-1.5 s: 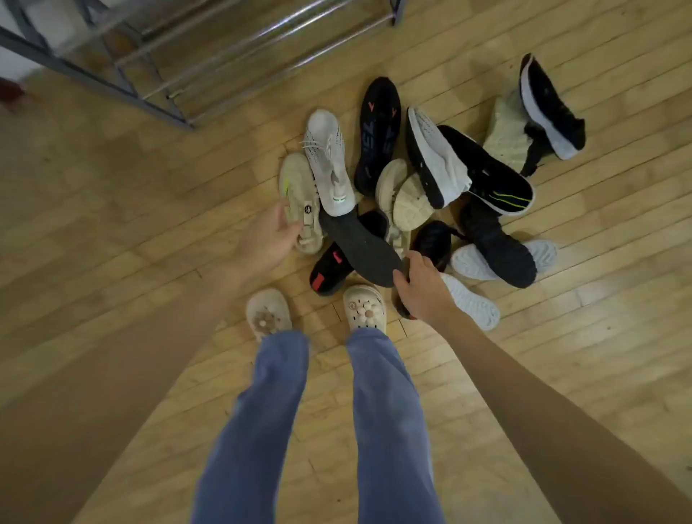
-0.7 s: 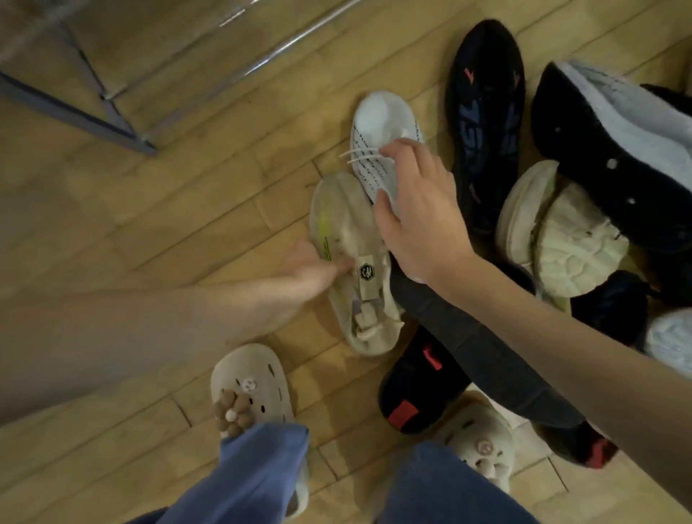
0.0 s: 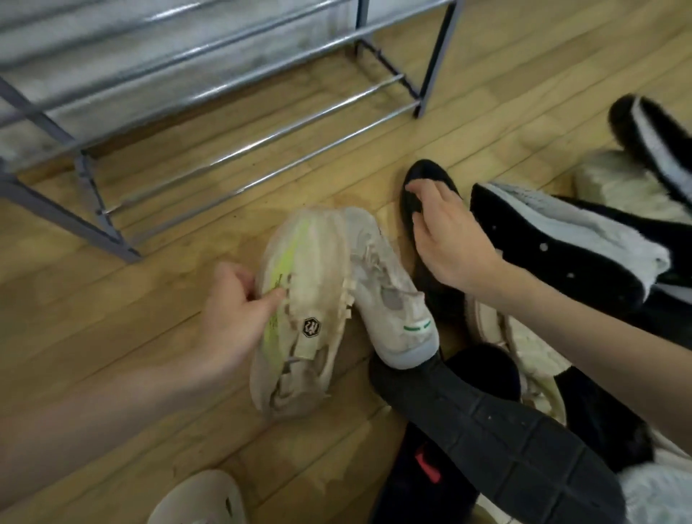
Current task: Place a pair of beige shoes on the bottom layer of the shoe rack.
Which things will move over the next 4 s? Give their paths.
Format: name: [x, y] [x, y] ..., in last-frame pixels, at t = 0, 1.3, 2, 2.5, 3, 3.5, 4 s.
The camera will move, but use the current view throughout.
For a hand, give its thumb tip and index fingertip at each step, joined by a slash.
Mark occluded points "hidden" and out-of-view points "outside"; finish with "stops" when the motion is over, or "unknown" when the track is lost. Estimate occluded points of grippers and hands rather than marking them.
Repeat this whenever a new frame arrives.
beige shoe with lime stripe: [303, 311] [322, 219] [240, 294] [225, 302] [230, 290] [205, 221] [145, 173]
beige shoe with lime stripe: [487, 322] [509, 165] [339, 265] [323, 251] [324, 237] [296, 168] [212, 140]
left hand: [286, 287]/[258, 279] [296, 150]/[284, 155] [202, 258]/[195, 268] [219, 329]/[220, 324] [214, 319]/[224, 312] [173, 241]/[179, 244] [113, 193]/[122, 194]
right hand: [416, 214]/[407, 186] [564, 34]/[563, 58] [322, 177]/[342, 153] [283, 311]/[319, 218] [301, 273]/[323, 232] [285, 213]/[302, 152] [209, 194]/[216, 148]

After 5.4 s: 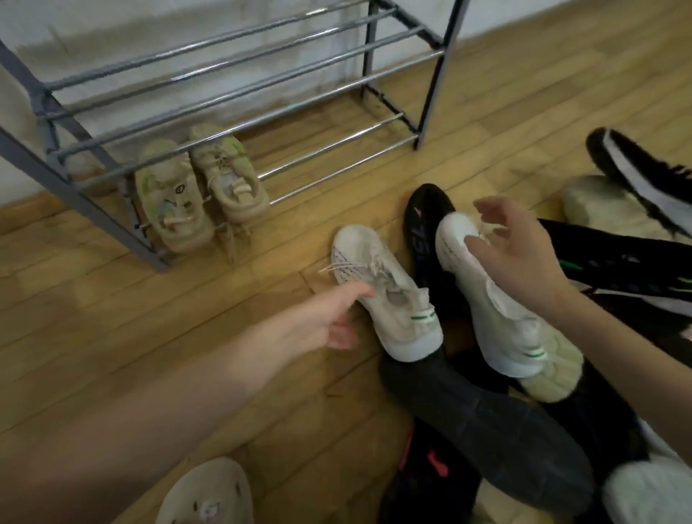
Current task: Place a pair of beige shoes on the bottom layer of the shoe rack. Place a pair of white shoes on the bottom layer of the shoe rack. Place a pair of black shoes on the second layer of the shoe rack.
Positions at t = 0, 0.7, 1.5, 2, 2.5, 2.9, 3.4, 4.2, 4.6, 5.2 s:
white sneaker with green heel mark: [386, 292] [396, 280] [316, 175] [320, 135] [307, 141] stops
white sneaker with green heel mark: [492, 297] [503, 290] [399, 163] [379, 112] [384, 129] stops
black shoe with 750 print: [487, 432] [487, 432] [487, 432] [487, 432] [487, 432] [487, 432] [461, 410] [450, 304] [420, 285] [334, 295]
left hand: [378, 295]/[355, 300] [408, 310]/[392, 306] [316, 198]/[317, 194] [306, 132]/[306, 143] [298, 166]/[302, 173] [335, 226]/[341, 225] [406, 338]/[408, 342] [397, 278]/[404, 292] [355, 300]/[357, 276] [317, 341]/[330, 314]
right hand: [466, 236]/[474, 202] [477, 337]/[525, 303] [398, 188]/[418, 176] [372, 132]/[394, 126] [394, 188]/[420, 157] [443, 252]/[463, 209] [439, 438]/[454, 351] [445, 317]/[470, 274] [466, 295]/[493, 265] [398, 282]/[453, 241]

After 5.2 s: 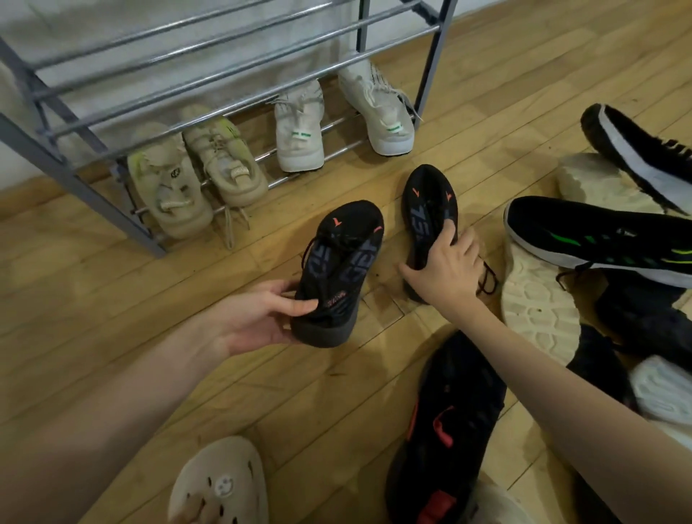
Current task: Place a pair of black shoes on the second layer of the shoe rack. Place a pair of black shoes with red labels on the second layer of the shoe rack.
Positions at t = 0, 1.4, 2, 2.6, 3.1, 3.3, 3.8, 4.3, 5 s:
black shoe with 750 print: [337, 272] [313, 0] [309, 15] stops
black shoe with 750 print: [429, 227] outside outside stops
black shoe with red labels: [446, 430] [446, 430] [446, 430] [446, 430] [472, 418] [490, 376] [473, 326] [486, 295] [396, 281]
black shoe with red labels: [600, 378] [600, 378] [600, 378] [600, 378] [600, 378] [600, 378] [610, 432] [609, 427] [546, 272]
left hand: [323, 317]/[332, 294] outside/[298, 14] [321, 124]/[322, 87] [414, 376]/[421, 358] [433, 386]/[429, 368] [441, 389]/[442, 373] [418, 337]/[421, 332] [426, 309]/[431, 308] [355, 294]/[355, 286]
right hand: [397, 262]/[451, 220] [369, 14]/outside [413, 155]/[451, 113] [489, 382]/[515, 367] [503, 370]/[491, 378] [524, 343]/[510, 343] [570, 361]/[622, 333] [571, 391]/[638, 347] [516, 240]/[614, 186]

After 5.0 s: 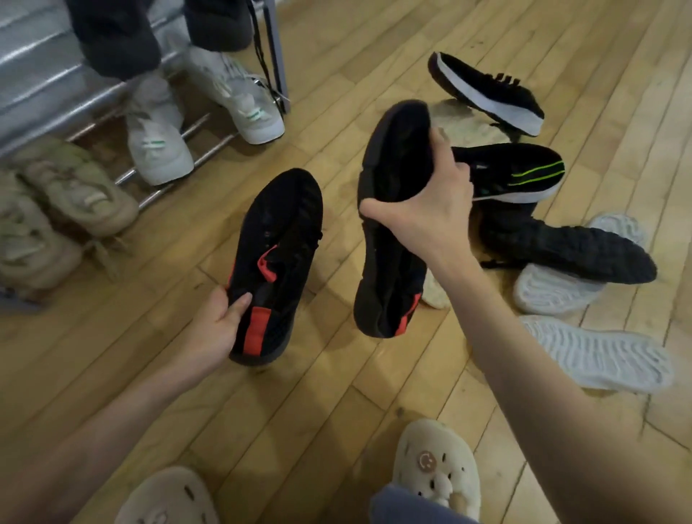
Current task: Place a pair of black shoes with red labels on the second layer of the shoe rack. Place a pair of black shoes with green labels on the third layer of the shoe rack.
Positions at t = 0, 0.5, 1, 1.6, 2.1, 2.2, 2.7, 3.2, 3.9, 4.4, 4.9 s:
black shoe with red labels: [276, 266] [194, 295] [188, 285] [14, 108] outside outside outside stops
black shoe with red labels: [395, 219] [317, 275] [311, 255] [176, 27] [47, 96] [21, 88] outside outside stops
black shoe with green stripes: [508, 174] [508, 174] [508, 174] [508, 174] [508, 174] [508, 174] [508, 174] [508, 174] [508, 174] [458, 174] [402, 141]
left hand: [249, 290]/[251, 282] [176, 311]/[193, 314] [196, 327]/[202, 305] [28, 253]/[19, 178] outside outside outside outside [310, 216]/[312, 203] [382, 198]/[388, 188] [362, 141]/[374, 173]
right hand: [360, 198]/[432, 126] [282, 259]/[306, 203] [316, 315]/[333, 246] [206, 183]/[230, 50] [69, 195]/[81, 81] [22, 167]/[46, 61] outside [80, 165]/[55, 83] [428, 242]/[442, 201] [487, 204]/[495, 144] [408, 173]/[431, 142]

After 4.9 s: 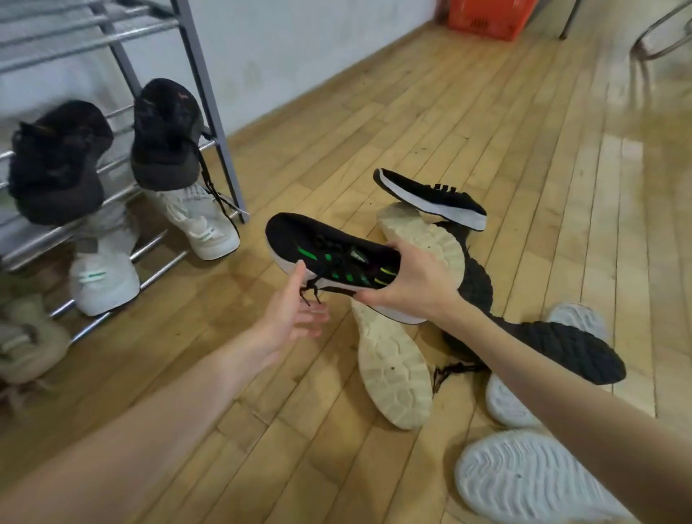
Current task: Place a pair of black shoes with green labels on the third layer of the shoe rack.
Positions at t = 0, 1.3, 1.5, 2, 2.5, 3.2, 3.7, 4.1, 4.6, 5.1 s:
black shoe with green stripes: [344, 265] [216, 388] [178, 429] [170, 431] [170, 427] [168, 414] [154, 301] [20, 162] outside [19, 61]
black shoe with green stripes: [430, 199] [358, 255] [325, 292] [316, 312] [292, 339] [273, 351] [272, 218] [145, 88] outside outside
left hand: [307, 264]/[324, 290] [174, 349]/[181, 348] [137, 385]/[147, 387] [131, 421]/[146, 424] [134, 483]/[128, 489] [148, 486]/[147, 476] [46, 362]/outside outside outside outside
right hand: [355, 292]/[378, 254] [300, 261]/[284, 230] [263, 309]/[255, 294] [289, 353]/[277, 289] [297, 393]/[326, 339] [265, 395]/[304, 333] [255, 268]/[296, 236] [140, 147]/[210, 108] outside outside

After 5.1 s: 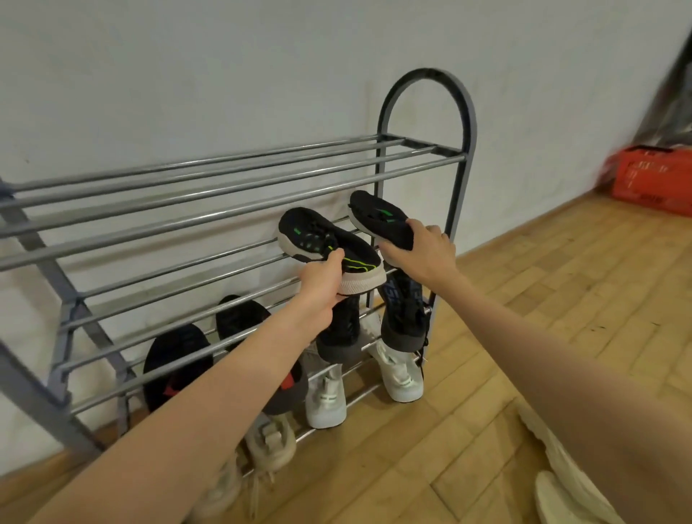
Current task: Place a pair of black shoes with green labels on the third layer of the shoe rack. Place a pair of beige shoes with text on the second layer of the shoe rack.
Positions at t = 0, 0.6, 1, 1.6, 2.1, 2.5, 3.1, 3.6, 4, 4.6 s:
black shoe with green stripes: [330, 248] [322, 237] stops
black shoe with green stripes: [385, 224] [394, 241] stops
beige mesh shoe with text: [562, 500] [562, 500] outside outside outside [457, 494] [406, 502] outside outside [422, 498]
beige mesh shoe with text: [562, 456] [562, 456] [562, 456] [562, 456] [562, 456] [585, 482] [550, 485] outside outside [560, 510]
left hand: [344, 253]/[333, 260] [402, 407]/[395, 383] outside/[479, 511] outside/[464, 514] outside [407, 488]/[407, 494] [364, 497]/[357, 516] outside outside outside/[363, 521]
right hand: [381, 242]/[403, 227] [497, 429]/[506, 387] outside outside outside [552, 490]/[568, 456] [511, 479]/[492, 419] outside outside outside/[557, 497]

